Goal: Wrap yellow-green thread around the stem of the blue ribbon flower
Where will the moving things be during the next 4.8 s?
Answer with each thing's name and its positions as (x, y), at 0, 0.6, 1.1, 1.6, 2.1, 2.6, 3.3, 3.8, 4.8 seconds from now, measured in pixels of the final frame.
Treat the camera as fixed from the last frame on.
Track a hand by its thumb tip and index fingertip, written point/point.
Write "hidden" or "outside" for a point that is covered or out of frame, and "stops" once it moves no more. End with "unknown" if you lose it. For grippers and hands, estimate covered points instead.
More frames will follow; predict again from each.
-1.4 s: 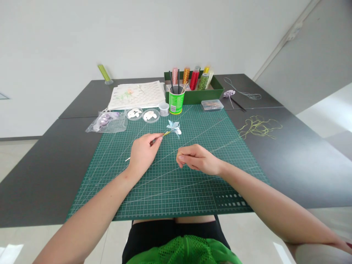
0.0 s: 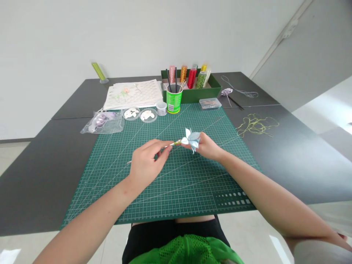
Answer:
blue ribbon flower with stem: (182, 142) (165, 128) (186, 152) (193, 159) (193, 157) (194, 157) (171, 130) (172, 131) (192, 165)
left hand: (170, 146)/(173, 144) (156, 135)/(159, 132) (173, 152)/(176, 152) (180, 159)/(181, 157) (178, 158)/(181, 155) (179, 158)/(182, 156) (168, 140)/(170, 137) (168, 140)/(169, 137) (181, 165)/(184, 168)
right hand: (180, 145)/(178, 148) (179, 162)/(174, 164) (188, 146)/(180, 146) (189, 134)/(183, 134) (185, 138)/(179, 139) (184, 140)/(179, 143) (196, 123)/(196, 127) (179, 148)/(173, 149) (182, 142)/(182, 146)

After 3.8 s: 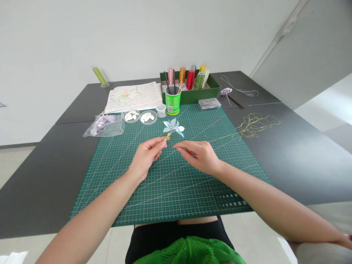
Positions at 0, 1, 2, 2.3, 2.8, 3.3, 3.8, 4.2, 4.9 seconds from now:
blue ribbon flower with stem: (171, 132) (192, 166) (170, 131) (169, 132) (178, 152) (191, 165) (191, 164) (193, 164) (194, 161)
left hand: (167, 142)/(168, 138) (180, 166)/(183, 169) (166, 140)/(166, 143) (164, 140)/(164, 143) (171, 153)/(173, 157) (177, 162)/(178, 164) (178, 162)/(179, 163) (178, 164)/(181, 167) (179, 160)/(181, 161)
right hand: (178, 149)/(172, 150) (181, 143)/(181, 147) (179, 152)/(180, 159) (180, 154)/(180, 159) (184, 150)/(180, 151) (184, 146)/(181, 148) (182, 144)/(182, 146) stops

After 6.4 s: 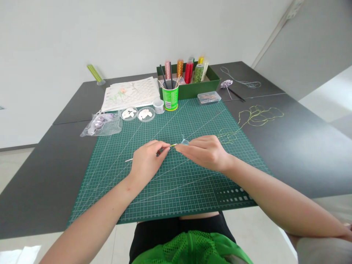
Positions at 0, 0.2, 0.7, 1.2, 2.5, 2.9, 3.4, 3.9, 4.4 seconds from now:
blue ribbon flower with stem: (175, 144) (181, 149) (192, 159) (189, 150) (186, 153) (191, 160) (193, 155) (169, 130) (174, 137)
left hand: (168, 148)/(170, 148) (171, 152)/(173, 151) (179, 159)/(180, 160) (176, 154)/(178, 151) (173, 154)/(174, 155) (177, 159)/(177, 160) (178, 157)/(179, 157) (158, 138)/(160, 137) (163, 143)/(165, 143)
right hand: (182, 149)/(179, 150) (184, 144)/(181, 144) (184, 141)/(181, 141) (181, 142)/(184, 148) (186, 146)/(184, 149) (186, 138)/(185, 139) (182, 140)/(183, 143) (178, 152)/(175, 153) (182, 150)/(178, 150)

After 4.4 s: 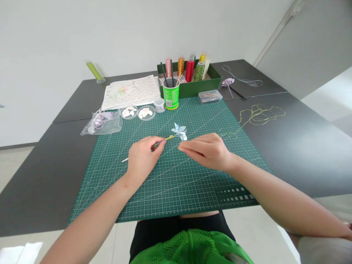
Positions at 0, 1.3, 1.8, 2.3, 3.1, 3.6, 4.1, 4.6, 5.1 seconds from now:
blue ribbon flower with stem: (175, 136) (184, 141) (170, 128) (184, 150) (197, 160) (177, 134) (154, 118) (153, 115) (170, 114)
yellow-green thread: (257, 115) (255, 116) (251, 117) (254, 117) (254, 117) (255, 116) (267, 115) (261, 117) (282, 117)
left hand: (164, 142)/(166, 142) (170, 147)/(173, 145) (159, 136)/(163, 133) (174, 152)/(178, 153) (182, 161)/(184, 162) (165, 143)/(170, 139) (146, 129)/(149, 124) (144, 128)/(147, 123) (157, 123)/(162, 120)
right hand: (183, 150)/(179, 149) (182, 143)/(184, 147) (179, 157)/(179, 158) (186, 147)/(183, 149) (184, 139)/(183, 141) (184, 140)/(190, 145) (228, 110)/(228, 111) (303, 108)/(299, 105) (225, 107)/(211, 103)

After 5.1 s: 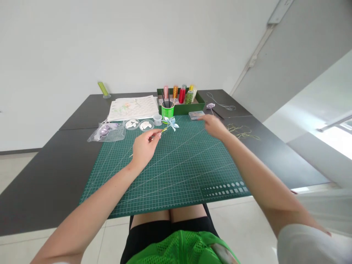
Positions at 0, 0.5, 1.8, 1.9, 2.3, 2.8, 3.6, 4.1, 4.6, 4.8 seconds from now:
blue ribbon flower with stem: (168, 127) (170, 125) (174, 144) (179, 146) (183, 150) (183, 150) (180, 141) (180, 143) (184, 148) (186, 151)
yellow-green thread: (241, 133) (235, 131) (219, 126) (219, 125) (222, 126) (221, 127) (225, 127) (220, 126) stops
left hand: (159, 133)/(162, 131) (162, 131)/(166, 128) (169, 146)/(170, 145) (171, 149)/(172, 148) (174, 152)/(176, 151) (174, 152)/(174, 151) (172, 144)/(172, 143) (172, 146)/(172, 145) (173, 151)/(175, 149) (174, 152)/(176, 151)
right hand: (206, 125)/(197, 121) (169, 132)/(165, 129) (179, 140)/(179, 146) (180, 138)/(182, 145) (181, 137)/(182, 139) (181, 140)/(183, 144) (182, 160)/(185, 166) (188, 147)/(190, 155) (185, 136)/(185, 139) (183, 134)/(183, 137)

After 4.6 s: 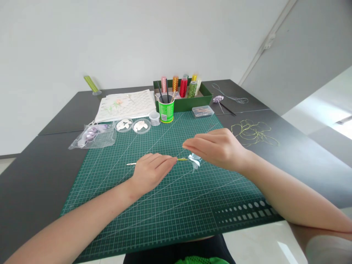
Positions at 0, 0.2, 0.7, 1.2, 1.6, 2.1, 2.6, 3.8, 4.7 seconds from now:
blue ribbon flower with stem: (188, 159) (191, 164) (192, 166) (173, 152) (166, 138) (170, 144) (178, 159) (171, 148) (172, 147)
yellow-green thread: (251, 133) (251, 133) (249, 133) (242, 136) (236, 133) (225, 135) (225, 138) (232, 136) (217, 136)
left hand: (174, 164)/(176, 161) (175, 166)/(177, 164) (175, 168)/(179, 165) (160, 156)/(162, 155) (154, 145)/(157, 144) (158, 149)/(160, 148) (166, 162)/(167, 160) (159, 152)/(161, 152) (160, 152)/(162, 150)
right hand: (191, 146)/(190, 150) (187, 143)/(187, 145) (182, 141)/(180, 142) (173, 151)/(174, 155) (169, 161)/(170, 164) (173, 157)/(177, 164) (177, 149)/(177, 151) (172, 152)/(172, 155) (176, 156)/(168, 157)

